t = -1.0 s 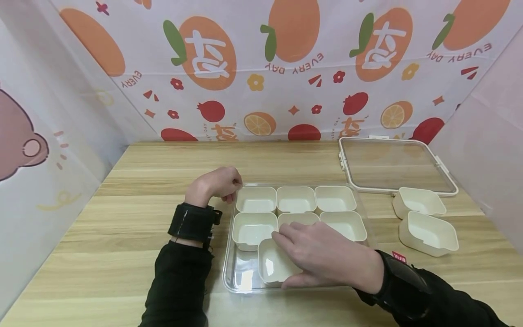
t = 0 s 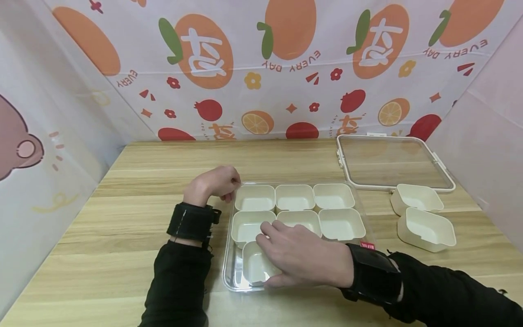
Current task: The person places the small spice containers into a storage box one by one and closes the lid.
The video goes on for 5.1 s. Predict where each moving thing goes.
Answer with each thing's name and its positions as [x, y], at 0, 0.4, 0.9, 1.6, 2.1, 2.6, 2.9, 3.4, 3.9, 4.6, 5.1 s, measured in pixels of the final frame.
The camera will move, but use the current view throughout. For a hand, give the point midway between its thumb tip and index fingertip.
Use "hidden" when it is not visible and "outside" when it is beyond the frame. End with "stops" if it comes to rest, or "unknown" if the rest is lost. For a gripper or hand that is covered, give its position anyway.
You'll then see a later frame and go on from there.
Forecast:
small cream container: [265, 263] [255, 263] [248, 264] [250, 267] [254, 248] [255, 243] stops
clear plastic storage box: [297, 235] [297, 235] [297, 235] [299, 236] [301, 221] [302, 215] stops
left hand: [225, 188] [226, 188] [226, 189] [227, 187] [228, 178] [226, 178] [226, 178] [223, 179] stops
right hand: [253, 268] [244, 268] [237, 268] [236, 269] [243, 252] [246, 246] [244, 240] [283, 195] [384, 167] [406, 170] [404, 178]

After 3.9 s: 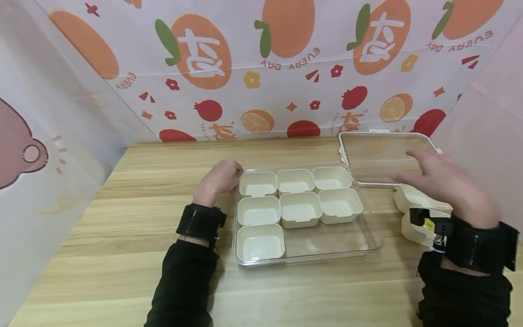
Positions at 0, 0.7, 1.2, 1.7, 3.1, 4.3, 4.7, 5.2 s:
small cream container: [417, 199] [417, 199] [417, 199] [416, 196] [418, 182] [392, 178] [384, 177] [374, 180]
right hand: [386, 165] [410, 168] [407, 176] [398, 184] [396, 174] [372, 170] [364, 170] [349, 174]

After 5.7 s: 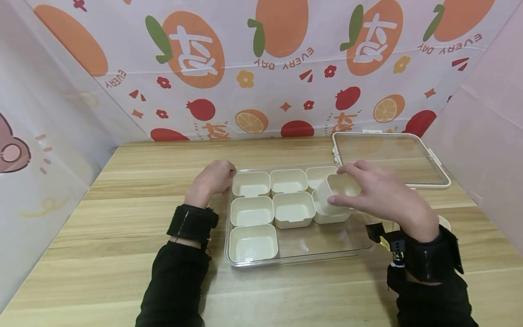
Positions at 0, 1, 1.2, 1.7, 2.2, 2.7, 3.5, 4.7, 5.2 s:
small cream container: [340, 193] [317, 215] [311, 220] [307, 225] [304, 233] [301, 234] [298, 236] stops
right hand: [319, 188] [293, 207] [289, 214] [283, 219] [280, 227] [278, 229] [279, 237] stops

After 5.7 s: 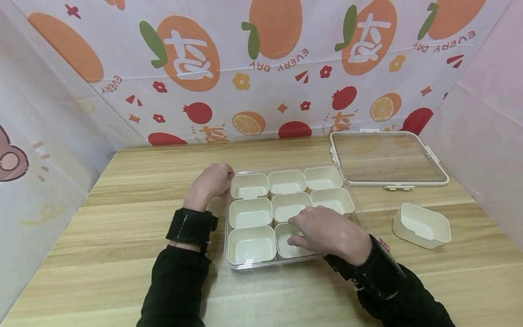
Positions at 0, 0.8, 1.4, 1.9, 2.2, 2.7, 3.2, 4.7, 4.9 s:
small cream container: [422, 226] [422, 226] [422, 226] [422, 226] [422, 226] [422, 226] [422, 226] hidden [415, 211]
right hand: [278, 238] [332, 187] [377, 177] [401, 178] [407, 180] [412, 181] [412, 189] unknown

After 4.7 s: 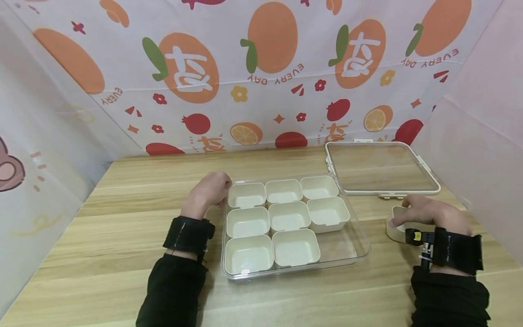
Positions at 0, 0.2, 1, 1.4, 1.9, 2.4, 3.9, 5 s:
small cream container: hidden [407, 218] [405, 217] [405, 217] [405, 217] [405, 214] [388, 201] [350, 217]

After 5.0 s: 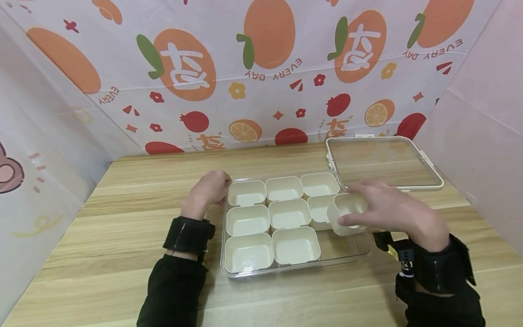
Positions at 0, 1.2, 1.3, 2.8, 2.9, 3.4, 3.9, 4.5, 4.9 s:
small cream container: [351, 214] [339, 233] [339, 233] [335, 239] [335, 239] [334, 242] stops
right hand: [328, 205] [315, 230] [315, 232] [313, 240] [312, 239] [319, 225] [328, 227] stops

